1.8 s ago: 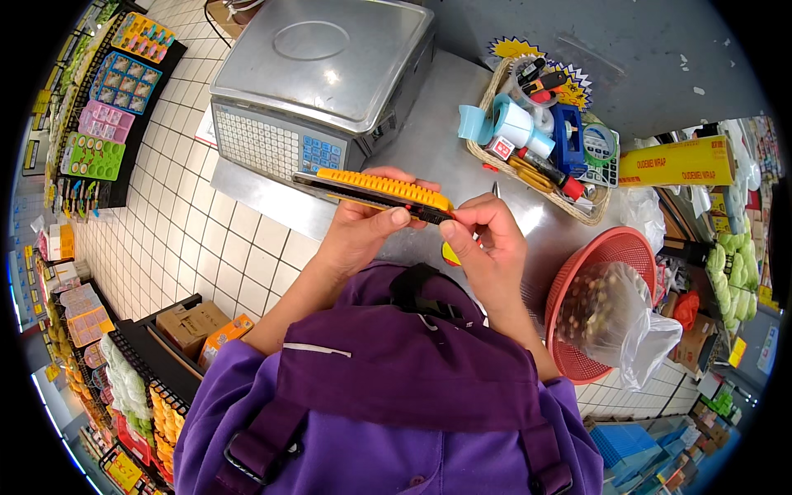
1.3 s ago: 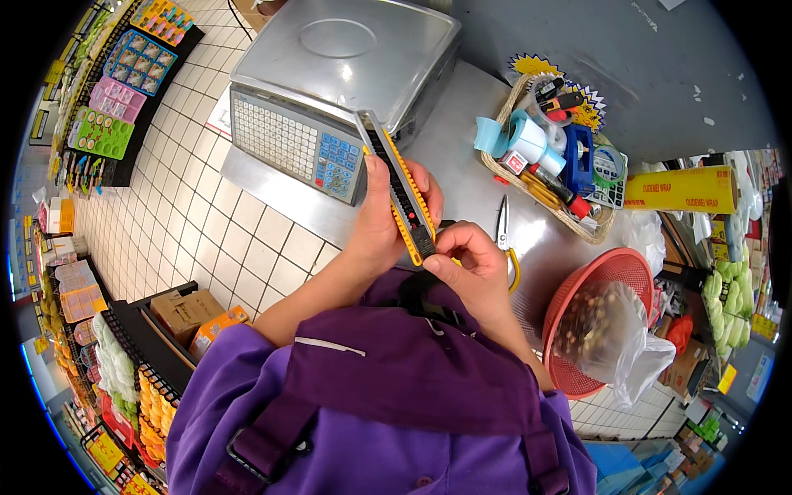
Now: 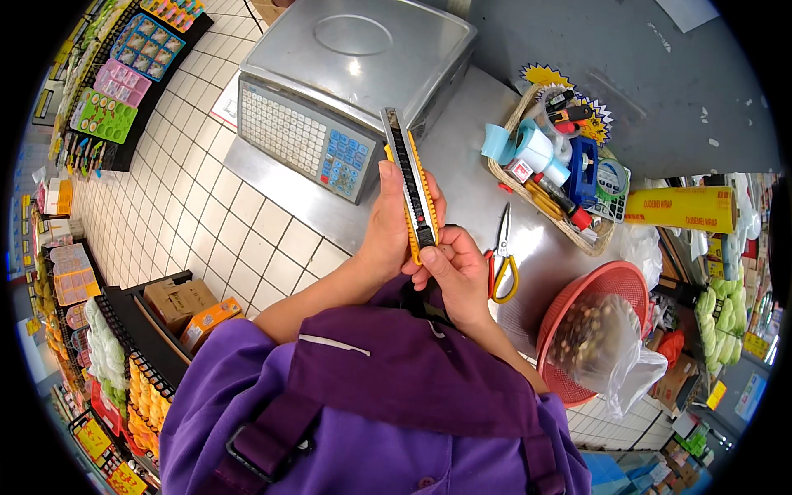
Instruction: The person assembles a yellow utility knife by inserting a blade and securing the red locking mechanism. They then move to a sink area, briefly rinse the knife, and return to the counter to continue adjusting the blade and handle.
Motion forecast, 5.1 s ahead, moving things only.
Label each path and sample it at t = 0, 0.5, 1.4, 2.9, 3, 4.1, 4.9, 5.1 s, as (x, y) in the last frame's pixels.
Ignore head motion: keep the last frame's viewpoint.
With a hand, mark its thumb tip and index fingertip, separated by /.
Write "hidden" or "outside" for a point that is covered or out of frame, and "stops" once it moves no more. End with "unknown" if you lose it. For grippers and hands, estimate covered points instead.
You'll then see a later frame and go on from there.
yellow utility knife: (410, 188) (412, 191) (364, 151) (389, 181) (390, 181) (396, 187) (404, 196) (396, 188)
black snap-off blade: (406, 173) (408, 170) (420, 210) (417, 170) (417, 170) (422, 179) (423, 188) (417, 184)
black and red blade slider: (424, 235) (427, 228) (455, 257) (462, 237) (458, 234) (471, 220) (459, 233) (472, 219)
left hand: (378, 161)/(431, 194) (392, 171)/(434, 198) (336, 127)/(382, 137) (425, 183)/(409, 183) (425, 183)/(408, 183) (428, 195)/(419, 191) (431, 195)/(430, 191) (424, 189)/(424, 186)
right hand: (426, 248)/(424, 241) (430, 230)/(423, 233) (452, 238)/(444, 234) (476, 226)/(456, 209) (473, 227)/(456, 208) (478, 219)/(463, 208) (457, 235)/(467, 220) (476, 229)/(468, 217)

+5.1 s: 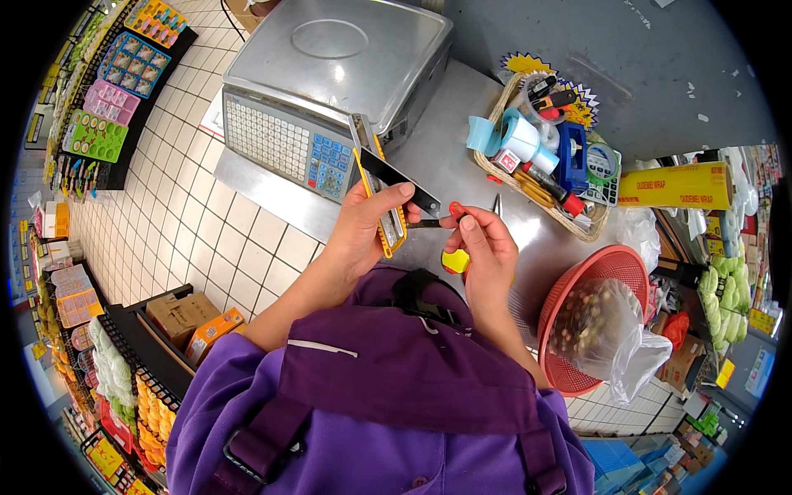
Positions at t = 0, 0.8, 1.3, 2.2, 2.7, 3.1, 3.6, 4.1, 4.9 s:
yellow utility knife: (379, 187) (385, 189) (389, 190) (329, 142) (338, 146) (343, 148) (385, 176) (374, 169) (394, 179)
black snap-off blade: (400, 181) (405, 188) (409, 189) (415, 205) (409, 205) (405, 203) (399, 186) (391, 179) (389, 167)
black and red blade slider: (458, 212) (441, 226) (442, 225) hidden hidden hidden (438, 218) (441, 228) (423, 232)
left hand: (407, 186)/(407, 183) (417, 196)/(409, 195) (422, 202)/(414, 194) (288, 126)/(341, 122) (295, 129)/(359, 127) (320, 127)/(365, 132) (425, 197)/(425, 187) (414, 188)/(415, 182) (386, 171)/(424, 190)
right hand: (462, 221)/(454, 210) (448, 224)/(438, 219) (447, 222)/(443, 222) (451, 232)/(448, 233) (447, 231)/(443, 230) (441, 227)/(437, 227) (449, 223)/(441, 217) (452, 240)/(446, 215) (424, 253)/(430, 218)

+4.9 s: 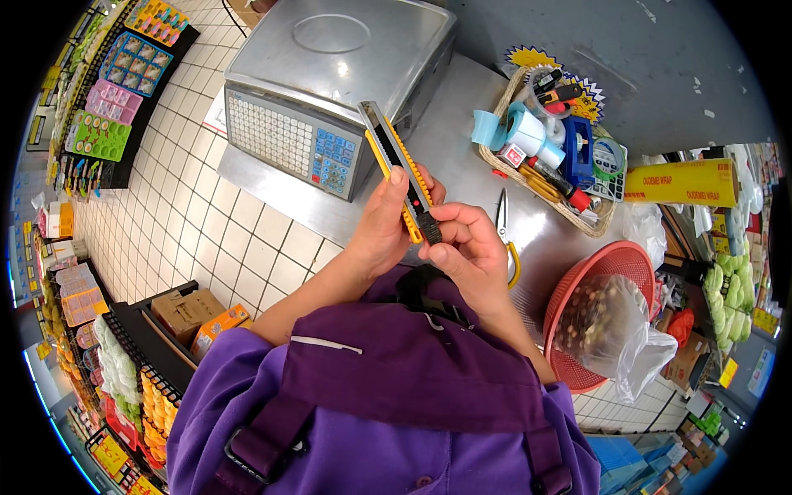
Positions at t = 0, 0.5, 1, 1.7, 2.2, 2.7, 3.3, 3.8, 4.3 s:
yellow utility knife: (398, 173) (418, 180) (414, 187) (381, 182) (377, 170) (372, 174) (383, 176) (371, 182) (398, 188)
black snap-off blade: (394, 162) (415, 159) (405, 146) (353, 157) (345, 142) (339, 145) (342, 154) (315, 146) (369, 160)
black and red blade slider: (428, 228) (427, 228) (419, 212) (399, 200) (397, 187) (396, 192) (409, 187) (398, 197) (395, 192)
red knife end cap: (500, 173) (500, 173) (500, 173) (490, 189) (438, 210) (431, 214) (450, 207) (430, 218) hidden
left hand: (390, 166)/(429, 184) (394, 178)/(444, 205) (413, 201)/(444, 211) (392, 184)/(415, 182) (386, 169)/(411, 166) (387, 176)/(410, 170) (402, 180)/(419, 162) (338, 127)/(352, 166) (382, 137)/(381, 178)
right hand: (429, 249)/(435, 213) (425, 249)/(444, 218) (444, 225)/(456, 195) (494, 191)/(499, 182) (440, 222)/(442, 208) (431, 223)/(437, 209) (428, 217)/(436, 197) (426, 221)/(417, 206) (484, 157)/(437, 146)

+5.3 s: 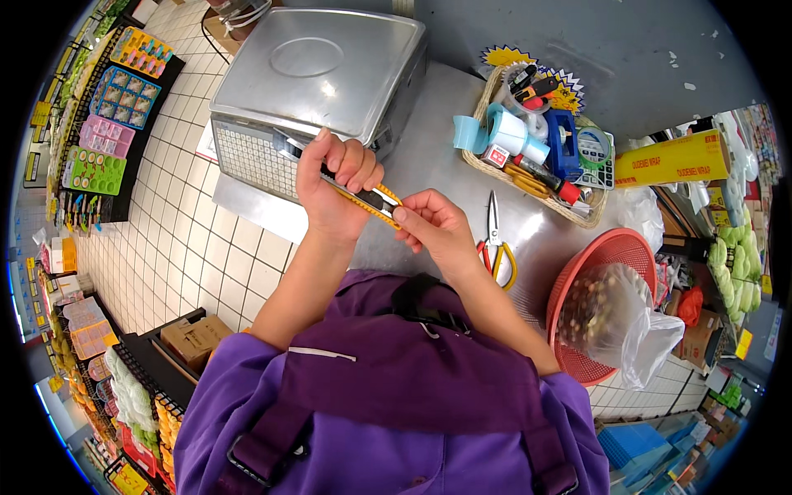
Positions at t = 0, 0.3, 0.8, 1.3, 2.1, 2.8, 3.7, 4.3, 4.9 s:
yellow utility knife: (346, 183) (343, 183) (347, 189) (358, 201) (356, 195) (332, 186) (319, 183) stops
black snap-off blade: (295, 147) (285, 147) (293, 147) (290, 145) (285, 141) (258, 155) (242, 144) stops
black and red blade slider: (370, 198) (369, 197) (367, 200) (362, 206) (367, 204) (365, 201) (339, 193) (348, 193) (351, 196)
red knife end cap: hidden (400, 212) (404, 218) (400, 230) (411, 226) (409, 213) (410, 217) (402, 208) (396, 211)
left hand: (321, 132)/(327, 168) (319, 134)/(327, 171) (314, 133)/(320, 170) (315, 133)/(320, 175) (298, 126)/(318, 172) (288, 132)/(310, 172) (261, 125)/(283, 168) (262, 128)/(290, 172) (266, 129)/(295, 173)
right hand: (412, 202)/(399, 208) (404, 212)/(403, 214) (409, 223)/(399, 217) (394, 242)/(394, 213) (415, 232)/(396, 197) (422, 214)/(413, 206) (415, 237)/(430, 218) (419, 216)/(416, 212) (404, 221)/(400, 221)

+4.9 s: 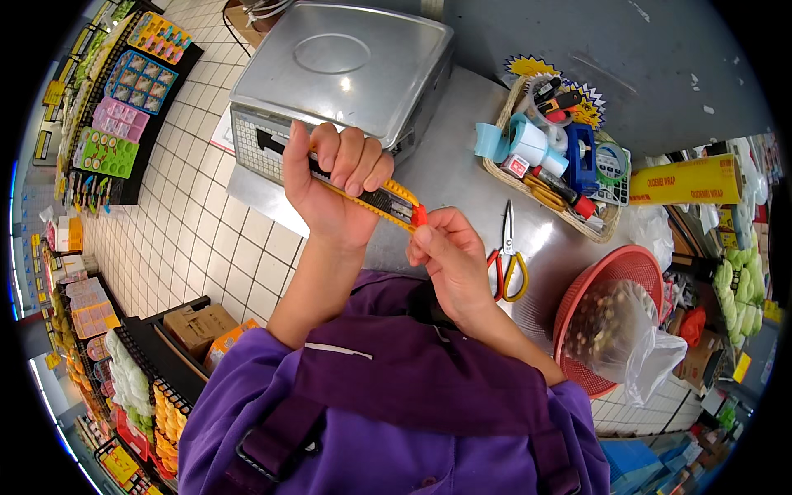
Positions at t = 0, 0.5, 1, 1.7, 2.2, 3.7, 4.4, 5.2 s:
yellow utility knife: (351, 184) (375, 192) (386, 197) (412, 183) (423, 270) (416, 319) (410, 304) (422, 304)
black snap-off blade: (271, 142) (310, 143) (320, 153) (362, 152) hidden hidden hidden hidden
black and red blade slider: (377, 199) (391, 198) (401, 204) (432, 196) hidden hidden hidden hidden
red knife end cap: (420, 217) (431, 222) (444, 226) (471, 221) (449, 279) (436, 325) (433, 306) hidden
left hand: (294, 124)/(322, 171) (329, 127)/(344, 167) (339, 134)/(355, 174) (389, 138)/(422, 149) (426, 293)/(424, 257) (419, 338)/(410, 309) (423, 330)/(405, 307) (431, 331)/(420, 305)
right hand: (427, 227)/(423, 226) (448, 223)/(414, 210) (459, 221)/(423, 185) (482, 213)/(452, 184) (442, 290)/(432, 259) (435, 337)/(428, 311) (435, 319)/(443, 306) (434, 263)/(428, 212)

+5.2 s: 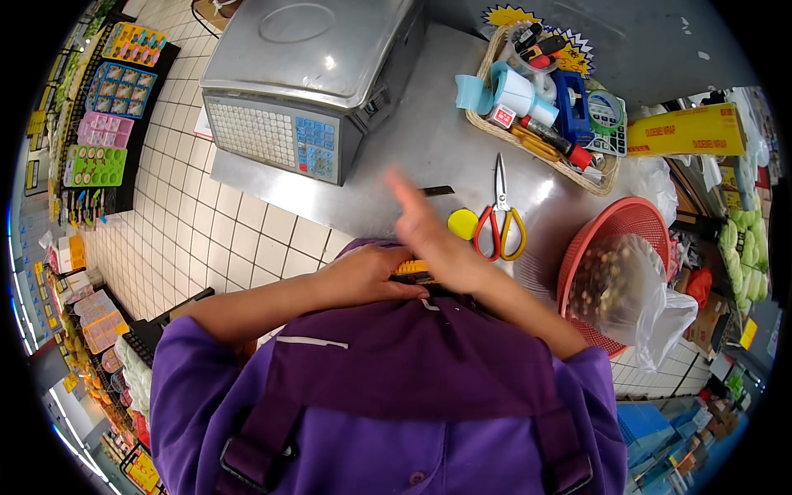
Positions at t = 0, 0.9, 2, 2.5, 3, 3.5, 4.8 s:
yellow utility knife: (410, 269) (387, 184) (413, 186) (381, 179) (383, 191) (392, 189) (490, 399)
black and red blade slider: hidden (391, 188) hidden (381, 184) (382, 195) (391, 193) (484, 399)
red knife end cap: hidden (408, 179) (426, 181) (389, 169) (391, 183) (401, 181) (501, 400)
rusty knife blade: (437, 191) (425, 192) (440, 206) (417, 197) (418, 208) (429, 206) (470, 466)
red and yellow handled scissors: (501, 205) (501, 205) (498, 205) (527, 182) (579, 104) stops
brass-handled scissors: (537, 144) (537, 144) (537, 144) (537, 144) (537, 144) (517, 135) (463, 459)
left hand: (421, 297)/(408, 270) (407, 203)/(388, 200) (411, 200)/(409, 188) (389, 196)/(385, 189) (391, 207)/(387, 201) (399, 208)/(395, 198) (473, 413)/(480, 408)
right hand: (410, 221)/(403, 170) (445, 207)/(444, 192) (489, 239)/(510, 223) (533, 232)/(536, 216) (613, 128)/(609, 107) (511, 154)/(519, 138) (476, 449)/(473, 439)

